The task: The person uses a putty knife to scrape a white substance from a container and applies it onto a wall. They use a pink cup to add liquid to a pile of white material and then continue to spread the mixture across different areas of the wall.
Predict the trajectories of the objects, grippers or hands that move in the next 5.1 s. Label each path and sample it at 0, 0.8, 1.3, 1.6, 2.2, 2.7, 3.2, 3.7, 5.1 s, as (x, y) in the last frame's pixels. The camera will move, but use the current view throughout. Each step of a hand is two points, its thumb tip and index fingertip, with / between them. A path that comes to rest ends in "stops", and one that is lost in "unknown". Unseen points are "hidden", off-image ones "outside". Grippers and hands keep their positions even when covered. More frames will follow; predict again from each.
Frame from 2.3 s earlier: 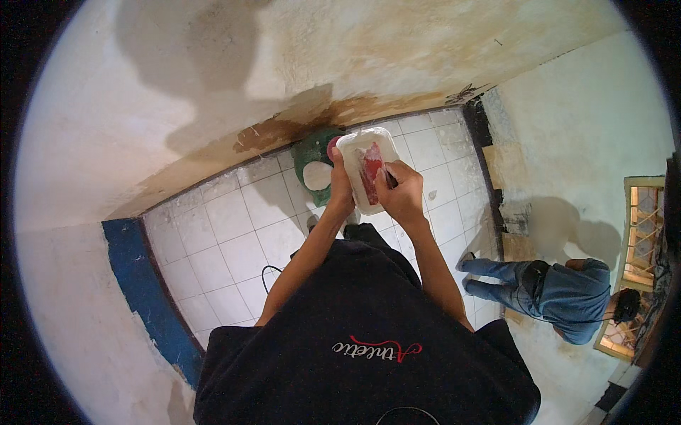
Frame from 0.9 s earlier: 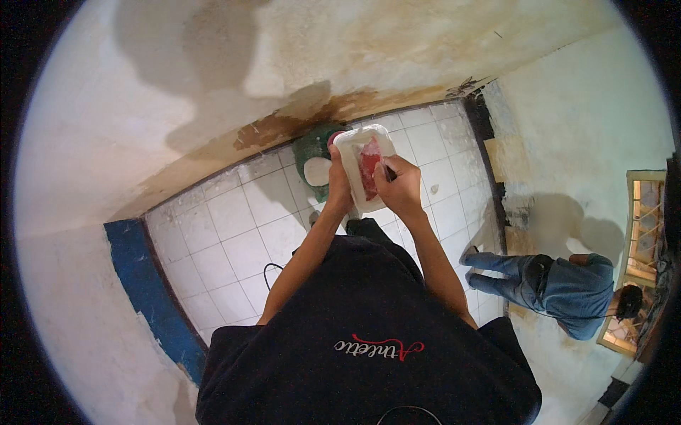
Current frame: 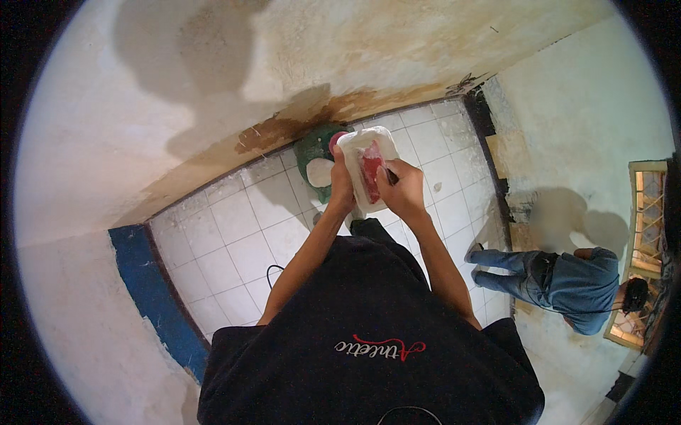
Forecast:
left hand: (335, 148)/(364, 150) (333, 148)/(365, 148) (333, 149)/(365, 150) (332, 149)/(363, 148) (334, 149)/(364, 151) (331, 151)/(362, 149) (336, 151)/(363, 152) (325, 159)/(346, 145) (318, 159)/(342, 149)
right hand: (383, 167)/(385, 168) (385, 168)/(387, 169) (383, 168)/(385, 169) (385, 165)/(386, 169) (379, 167)/(383, 170) (376, 170)/(380, 173) (380, 171)/(383, 175) (374, 178)/(376, 163) (365, 180)/(362, 168)

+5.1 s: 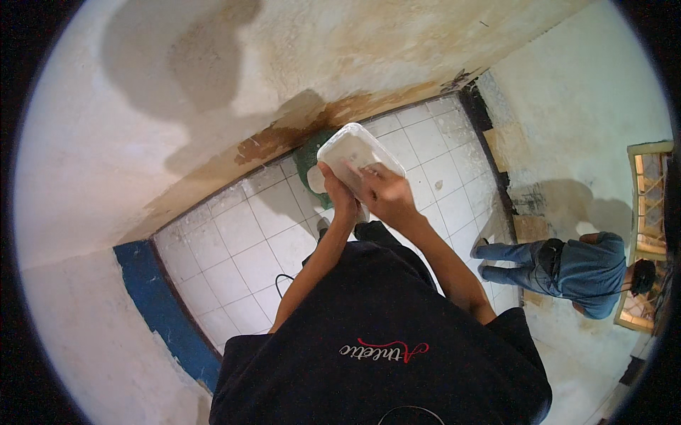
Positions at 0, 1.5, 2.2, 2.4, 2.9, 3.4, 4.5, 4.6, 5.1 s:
white rectangular plastic container: (361, 165) (378, 169) (378, 162) (374, 163) (372, 167) (368, 169) (366, 172) stops
red putty knife: (364, 174) (390, 140) (401, 163) (397, 158) (378, 163) (376, 163) (373, 168) (374, 168) (364, 175)
left hand: (318, 165)/(341, 153) (336, 149)/(364, 147) (336, 145)/(362, 146) (333, 150)/(360, 144) (331, 158)/(356, 149) (329, 158)/(353, 150) stops
right hand: (366, 183)/(362, 171) (411, 144)/(408, 138) (419, 168)/(415, 160) (404, 164)/(403, 155) (387, 166)/(385, 160) (384, 164)/(382, 160) (380, 168)/(380, 167) (382, 168)/(381, 167) (376, 171)/(376, 169)

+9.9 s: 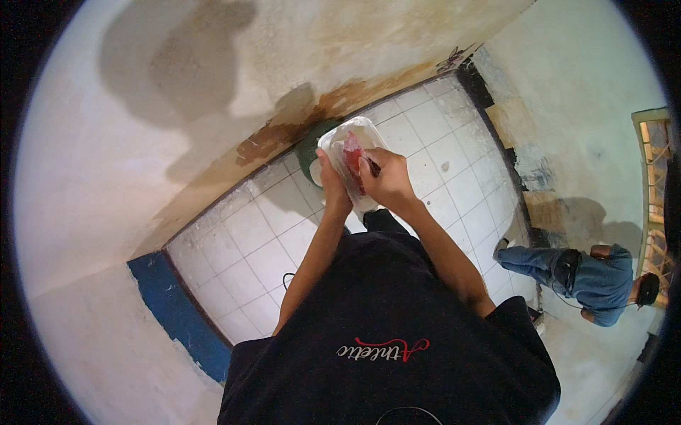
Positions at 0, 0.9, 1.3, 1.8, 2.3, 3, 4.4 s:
red putty knife: (355, 159) (365, 130) (345, 140) (361, 152) (368, 154) (369, 167) (385, 159)
right hand: (367, 158)/(369, 158) (366, 129)/(372, 134) (350, 142)/(351, 140) (370, 150)/(368, 147) (378, 152)/(377, 147) (379, 169)/(378, 164) (394, 163)/(395, 156)

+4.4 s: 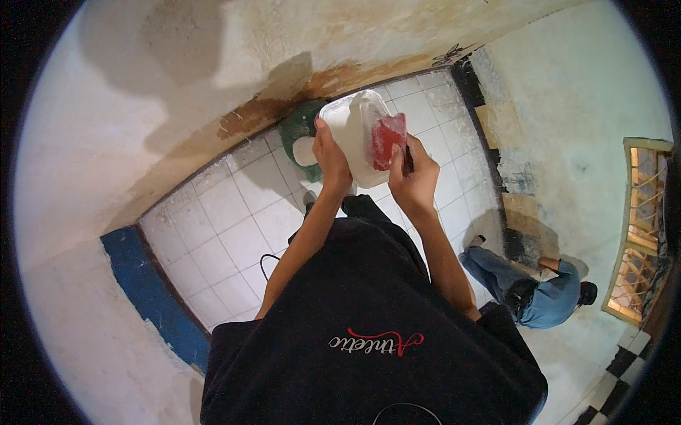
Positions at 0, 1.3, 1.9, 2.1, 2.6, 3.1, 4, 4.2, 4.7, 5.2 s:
white rectangular plastic container: (361, 138) (358, 144) (351, 144) (352, 144) (357, 146) (390, 140) (451, 127) (460, 125) (471, 107) (461, 82)
red putty knife: (389, 141) (358, 143) (356, 138) (351, 139) (369, 140) (411, 134) (475, 121) (484, 120) (487, 102) (479, 76)
left hand: (316, 122)/(339, 117) (314, 126)/(338, 123) (309, 127)/(335, 124) (311, 126)/(334, 123) (324, 125)/(344, 124) (359, 118)/(375, 116) (431, 108)/(439, 108) (442, 104)/(448, 107) (452, 84)/(459, 90) (441, 62)/(449, 67)
right hand: (398, 147)/(399, 140) (365, 144)/(367, 144) (360, 142)/(361, 141) (361, 142)/(364, 143) (377, 143)/(378, 144) (416, 136)/(416, 138) (478, 125)/(478, 125) (486, 122)/(485, 121) (492, 103)/(493, 106) (488, 75)/(488, 77)

